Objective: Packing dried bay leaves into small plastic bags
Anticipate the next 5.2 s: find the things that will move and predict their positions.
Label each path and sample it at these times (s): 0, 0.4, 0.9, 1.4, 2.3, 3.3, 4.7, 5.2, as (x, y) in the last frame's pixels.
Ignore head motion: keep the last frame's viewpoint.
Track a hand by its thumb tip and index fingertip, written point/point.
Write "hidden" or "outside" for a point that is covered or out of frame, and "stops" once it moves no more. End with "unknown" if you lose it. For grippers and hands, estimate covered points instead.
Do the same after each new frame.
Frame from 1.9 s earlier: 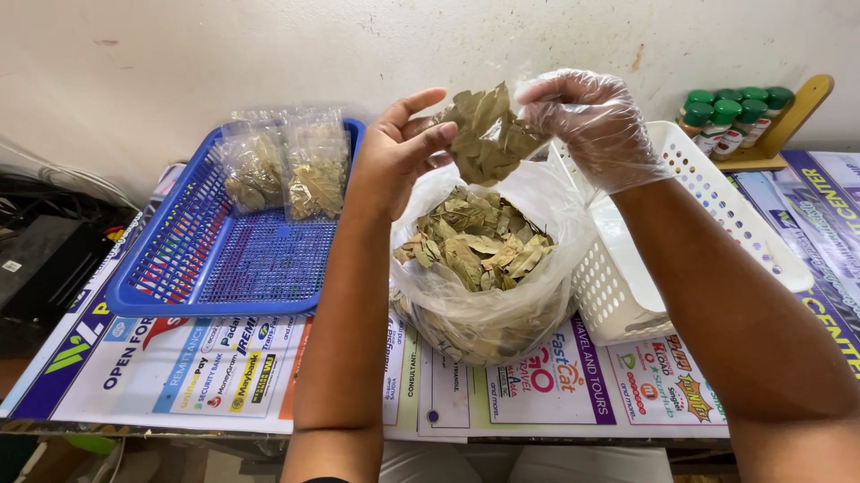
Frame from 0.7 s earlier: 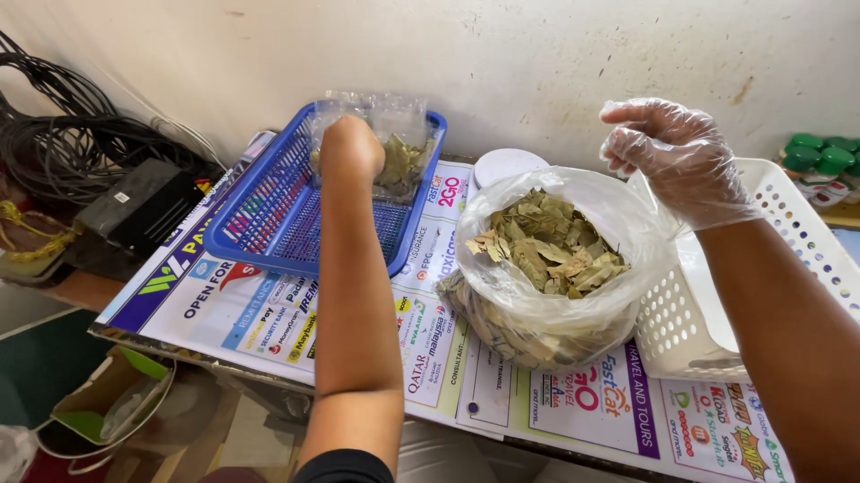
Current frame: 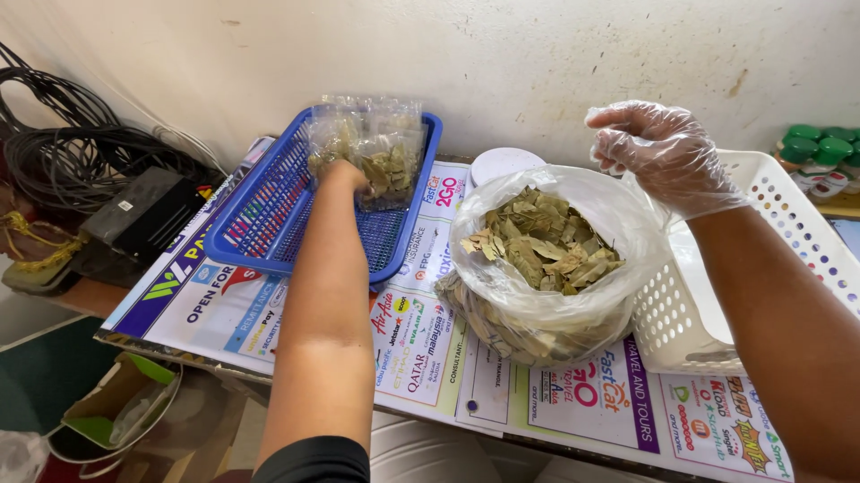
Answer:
small clear plastic bag of bay leaves: (388, 168) (395, 164) (391, 166) (406, 164) stops
small clear plastic bag: hidden hidden hidden hidden hidden (551, 212) (541, 225) (534, 177)
left hand: (373, 192)/(352, 174) (392, 192)/(368, 185) (379, 185)/(357, 157) (384, 193)/(356, 182) (420, 165)/(397, 172) (545, 174)/(551, 145) (550, 166)/(551, 185) (559, 233)/(551, 90)
right hand: (599, 140)/(590, 128) (606, 131)/(598, 123) (620, 121)/(613, 111) (667, 120)/(658, 126) (691, 193)/(691, 200) (567, 174)/(562, 156) (597, 195)/(541, 180) (576, 171)/(559, 102)

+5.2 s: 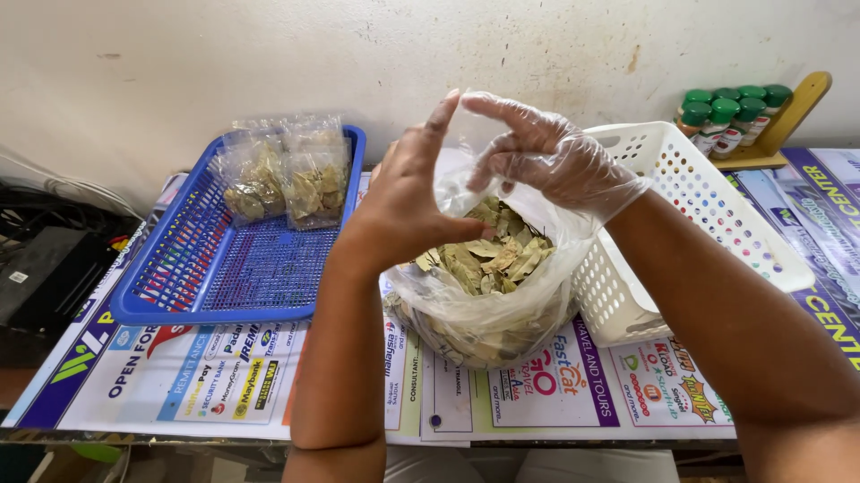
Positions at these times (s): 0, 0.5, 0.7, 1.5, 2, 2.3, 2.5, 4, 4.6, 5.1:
small clear plastic bag: (457, 181) (469, 179) (463, 172) (415, 140) (383, 140) (387, 142) (385, 143) (436, 183) (442, 192) (436, 181)
bunch of dried bay leaves: hidden hidden hidden (468, 250) (476, 209) (503, 174) (504, 161) (496, 163) (502, 153) (495, 165)
left hand: (491, 234)/(456, 91) (472, 232)/(470, 102) (449, 234)/(454, 110) (411, 219)/(388, 94) (389, 223)/(369, 97) (386, 230)/(370, 104) (383, 235)/(367, 104) (421, 257)/(437, 123) (416, 259)/(448, 129) (415, 245)/(431, 118)
right hand: (495, 169)/(467, 101) (495, 167)/(484, 164) (505, 147)/(500, 150) (479, 269)/(458, 227) (491, 202)/(483, 199) (510, 167)/(501, 158) (515, 151)/(506, 134) (503, 152)/(501, 132) (508, 147)/(508, 126) (497, 170)/(498, 149)

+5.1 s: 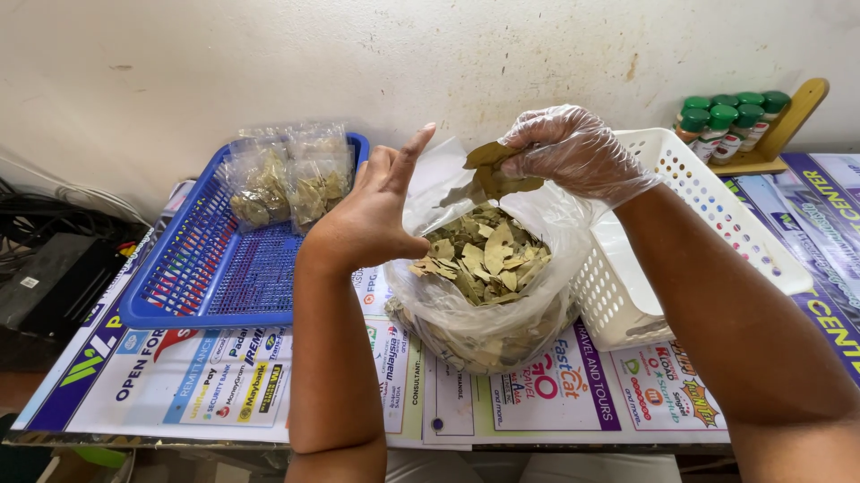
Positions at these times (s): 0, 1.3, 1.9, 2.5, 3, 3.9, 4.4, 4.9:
small clear plastic bag: (437, 188) (429, 140) (412, 140) (412, 174) (467, 177) (477, 172) (476, 175) (465, 174)
bunch of dried bay leaves: (494, 172) (435, 147) (410, 151) (412, 183) hidden hidden hidden hidden
dried bay leaf: hidden hidden hidden (503, 142) (473, 157) hidden hidden hidden
left hand: (417, 250)/(431, 127) (439, 199)/(389, 73) (427, 194)/(371, 71) (407, 237)/(402, 103) (455, 232)/(465, 106) (475, 148)/(477, 161) (469, 154)/(477, 155) (460, 146)/(474, 155)
right hand: (497, 176)/(497, 157) (497, 148)/(493, 149) (529, 268)/(493, 262) (503, 158)/(496, 146) (491, 160)/(493, 143) (492, 151)/(487, 136) (494, 143)/(493, 137) (485, 175)/(485, 170)

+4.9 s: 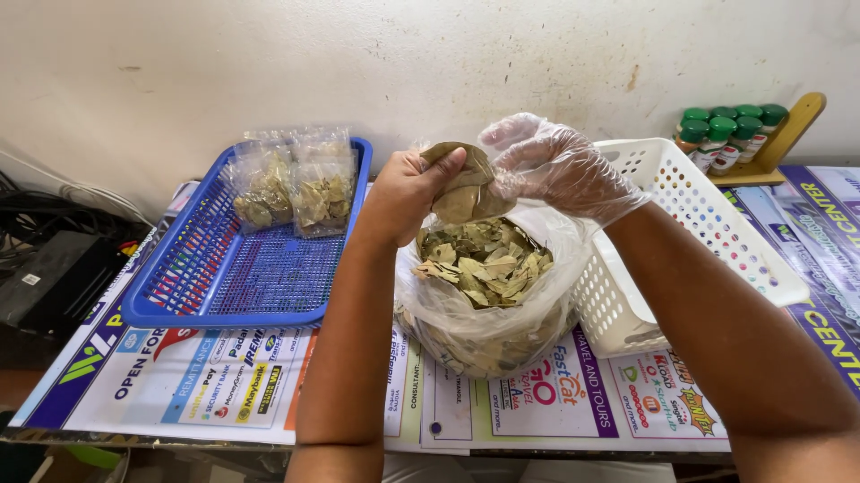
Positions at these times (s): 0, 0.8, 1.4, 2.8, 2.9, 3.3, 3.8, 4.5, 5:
small clear plastic bag: (468, 181) (478, 169) (477, 166) (471, 162) (464, 158) (470, 170) (446, 158) (473, 165) (457, 158)
left hand: (464, 154)/(477, 163) (465, 162)/(480, 151) (457, 161)/(471, 154) (466, 156)/(463, 174) (456, 147)/(452, 165) (477, 164)/(480, 160) (445, 144)/(445, 140) (472, 157)/(475, 156) (457, 149)/(458, 143)
right hand: (488, 183)/(488, 178) (513, 136)/(523, 130) (522, 127)/(534, 131) (498, 176)/(508, 169) (510, 143)/(509, 140) (492, 169)/(502, 154) (506, 131)/(510, 138) (515, 129)/(511, 125) (497, 164)/(500, 162)

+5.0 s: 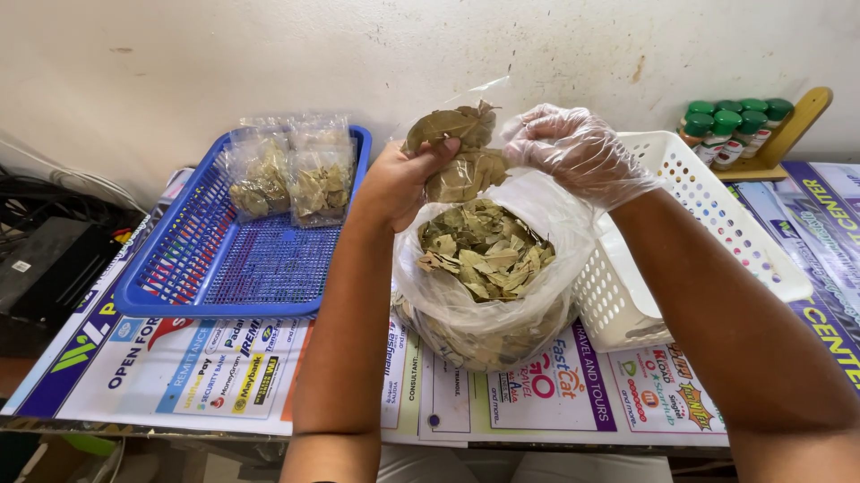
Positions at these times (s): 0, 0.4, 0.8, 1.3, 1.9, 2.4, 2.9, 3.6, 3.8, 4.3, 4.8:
small clear plastic bag: (460, 148) (477, 163) (467, 147) (429, 132) (435, 141) (451, 147) (463, 149) (484, 149) (480, 150) (483, 167) (473, 150)
bunch of dried bay leaves: hidden hidden hidden (505, 268) (523, 155) (568, 94) (578, 91) (510, 152) (506, 157) (501, 164) (518, 127)
left hand: (460, 138)/(461, 132) (493, 165)/(491, 154) (468, 163)/(472, 141) (407, 111)/(400, 125) (400, 126)/(405, 124) (421, 130)/(425, 128) (431, 132)/(438, 125) (452, 134)/(450, 126) (448, 134)/(445, 127) (460, 146)/(475, 128) (440, 137)/(448, 121)
right hand: (501, 155)/(504, 153) (486, 168)/(493, 168) (522, 119)/(509, 122) (514, 281)/(497, 274) (520, 139)/(519, 132) (588, 74)/(596, 68) (600, 68)/(607, 64) (532, 129)/(536, 114) (524, 141)/(522, 125) (510, 146)/(506, 138) (540, 115)/(540, 115)

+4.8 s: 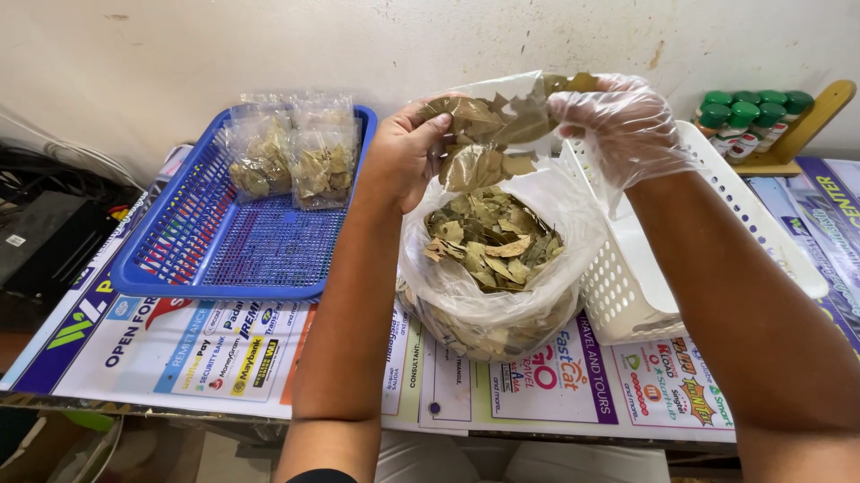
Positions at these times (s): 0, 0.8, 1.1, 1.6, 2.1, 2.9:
small clear plastic bag: (484, 134) (500, 148) (496, 143) (447, 113) (475, 116) (469, 144)
left hand: (450, 120)/(458, 103) (492, 151)/(502, 134) (484, 148)/(495, 124) (427, 118)/(432, 107) (460, 115)/(461, 100) (452, 146)/(451, 100)
right hand: (556, 99)/(555, 99) (524, 111)/(526, 121) (536, 123)/(535, 110) (552, 91)/(533, 123) (506, 135)/(505, 119) (502, 147)/(499, 143)

